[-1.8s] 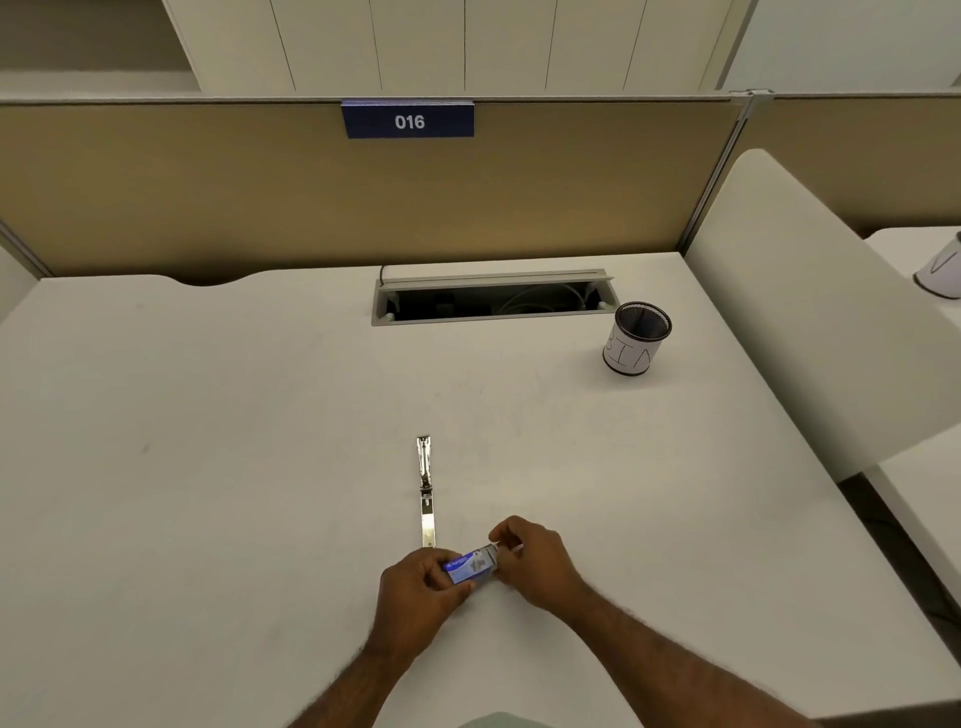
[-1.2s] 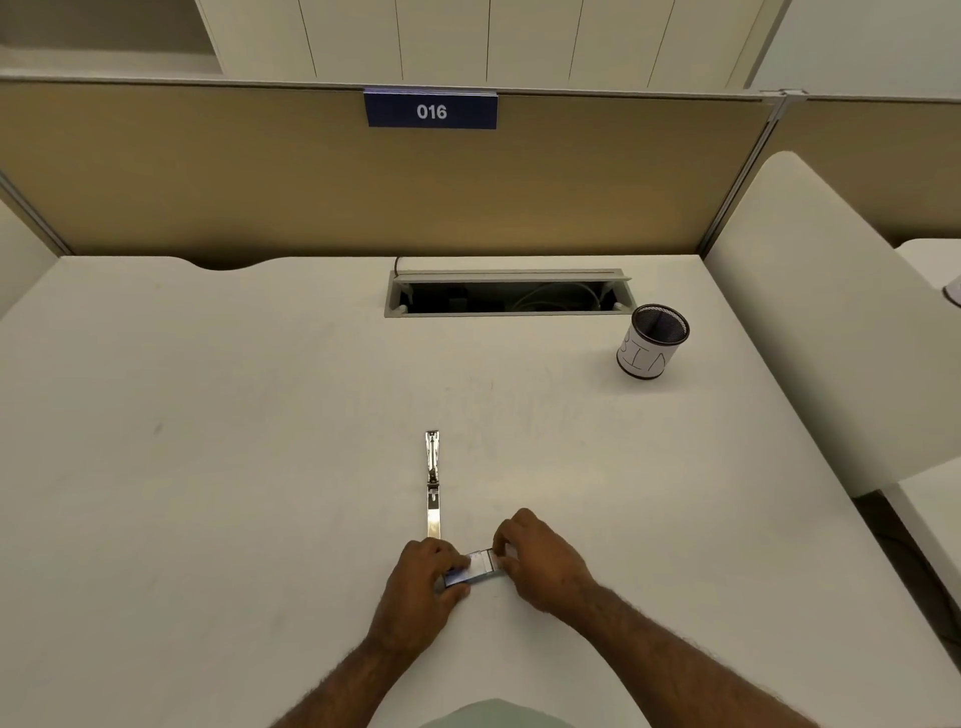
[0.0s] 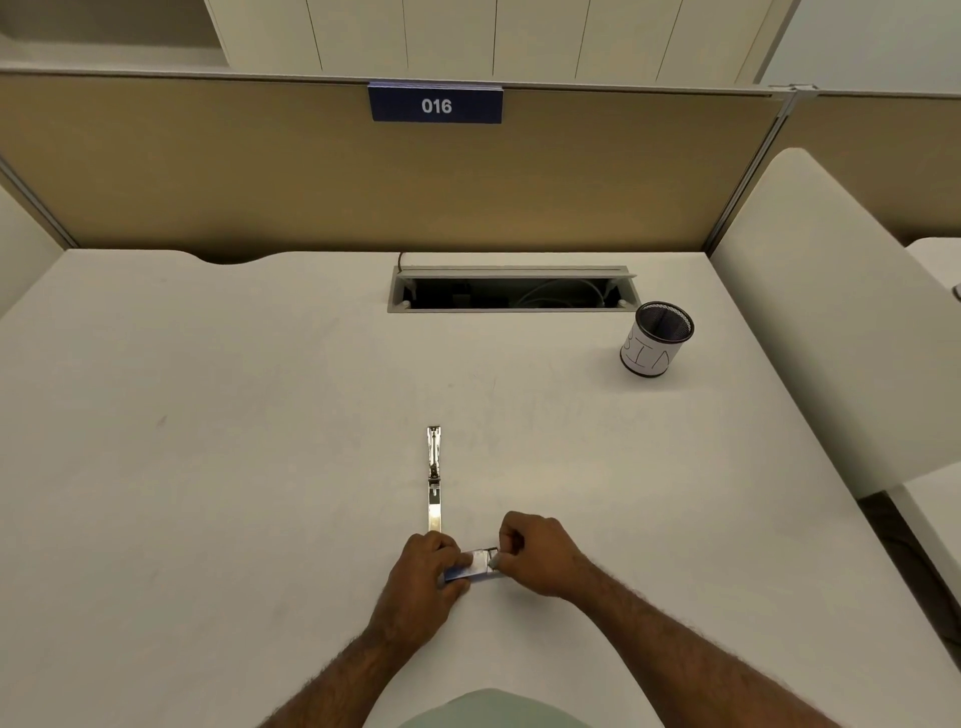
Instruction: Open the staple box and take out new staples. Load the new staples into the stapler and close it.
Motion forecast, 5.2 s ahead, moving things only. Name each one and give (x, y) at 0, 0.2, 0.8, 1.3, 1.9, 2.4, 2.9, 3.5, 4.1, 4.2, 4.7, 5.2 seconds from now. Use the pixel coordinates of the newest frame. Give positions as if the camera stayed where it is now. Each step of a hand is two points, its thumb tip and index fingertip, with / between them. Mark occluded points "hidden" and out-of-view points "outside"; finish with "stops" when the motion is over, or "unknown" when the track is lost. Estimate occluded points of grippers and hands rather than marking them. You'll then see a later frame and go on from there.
small blue staple box: (471, 566) (473, 565) (478, 564) (481, 561) (497, 531) (542, 379) (548, 359) stops
silver metal stapler: (434, 483) (434, 483) (434, 483) (434, 483) (434, 483) (434, 483) (441, 464) (442, 468) (450, 491) (454, 493) (457, 480) (460, 479)
strip of staples: hidden (507, 540) hidden hidden hidden (529, 527) (529, 527) (529, 527) (508, 487) (492, 471) (488, 440) (474, 449)
left hand: (471, 577)/(469, 553) (472, 577)/(470, 552) (477, 577)/(477, 553) (476, 569)/(479, 549) (492, 555)/(497, 529) (489, 407)/(473, 382) (444, 447)/(426, 460) (441, 444)/(430, 451) (458, 477)/(467, 462) (462, 475)/(452, 444) (473, 469)/(468, 442) (473, 479)/(466, 440)
right hand: (502, 559)/(508, 553) (523, 536)/(512, 530) (521, 550)/(509, 534) (503, 553)/(505, 547) (498, 537)/(500, 518) (553, 394)/(554, 382) (559, 371)/(564, 356) (543, 520)/(514, 497) (505, 496)/(506, 477) (488, 480)/(490, 461) (483, 448)/(488, 427) (470, 460)/(472, 434)

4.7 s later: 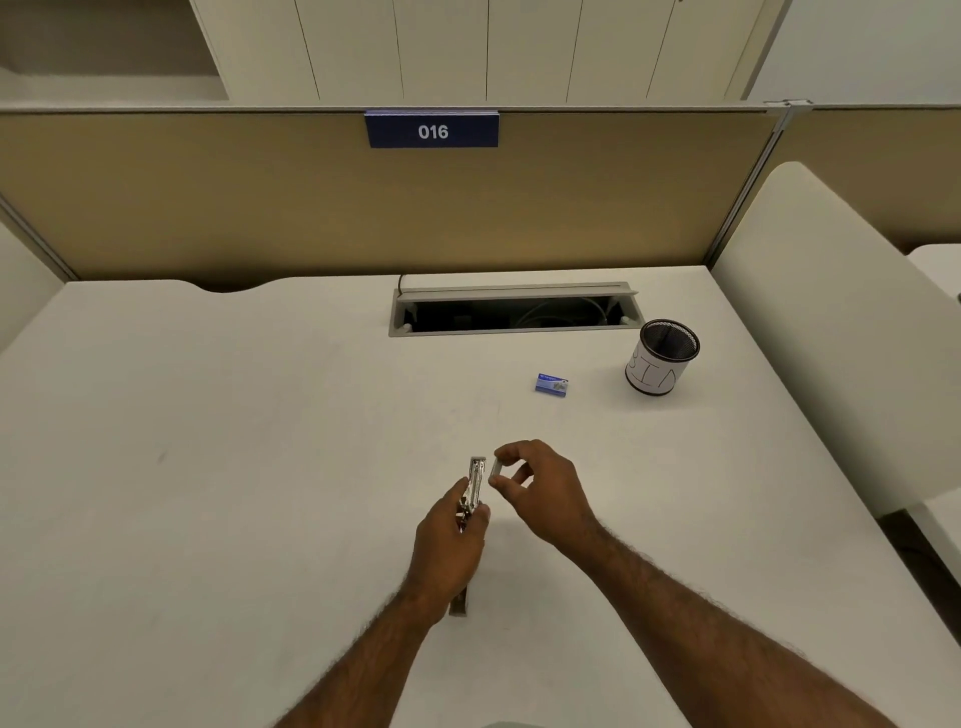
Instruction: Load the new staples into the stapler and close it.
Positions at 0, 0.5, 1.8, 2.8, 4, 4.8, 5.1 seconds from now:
silver metal stapler: (467, 521) (469, 519) (471, 526) (471, 529) (475, 525) (487, 495) (500, 490)
strip of staples: (495, 470) (481, 480) (476, 496) hidden hidden hidden hidden
left hand: (482, 502)/(475, 473) (482, 512)/(473, 470) (481, 521)/(478, 480) (484, 523)/(480, 483) (470, 490)/(488, 492) (475, 491)/(489, 486) (488, 495)/(502, 485)
right hand: (491, 478)/(495, 456) (478, 492)/(479, 465) (472, 503)/(470, 480) (484, 508)/(473, 501) (496, 546)/(489, 505) (512, 464)/(500, 454) (538, 438)/(478, 463)

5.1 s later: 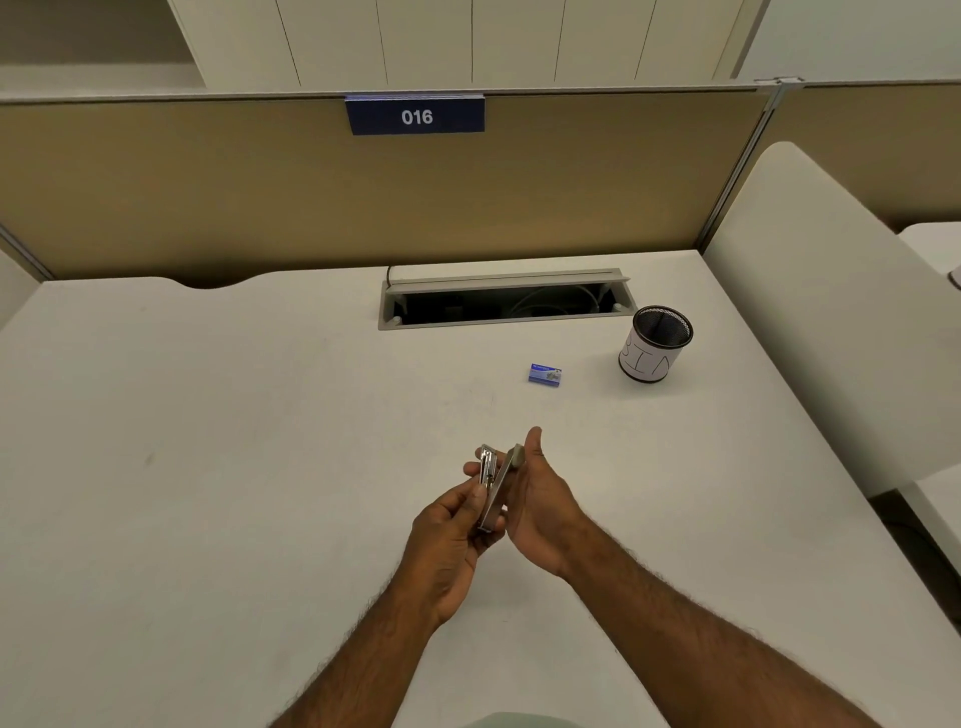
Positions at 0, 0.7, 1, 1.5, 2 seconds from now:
silver metal stapler: (494, 488) (511, 490) (506, 494) (463, 471) (459, 423)
left hand: (483, 490)/(497, 479) (521, 504)/(512, 487) (516, 507)/(506, 490) (471, 478)/(469, 486) (463, 430)/(458, 442)
right hand: (532, 431)/(472, 457) (533, 441)/(492, 471) (519, 444)/(489, 475) (480, 470)/(466, 481) (473, 419)/(463, 421)

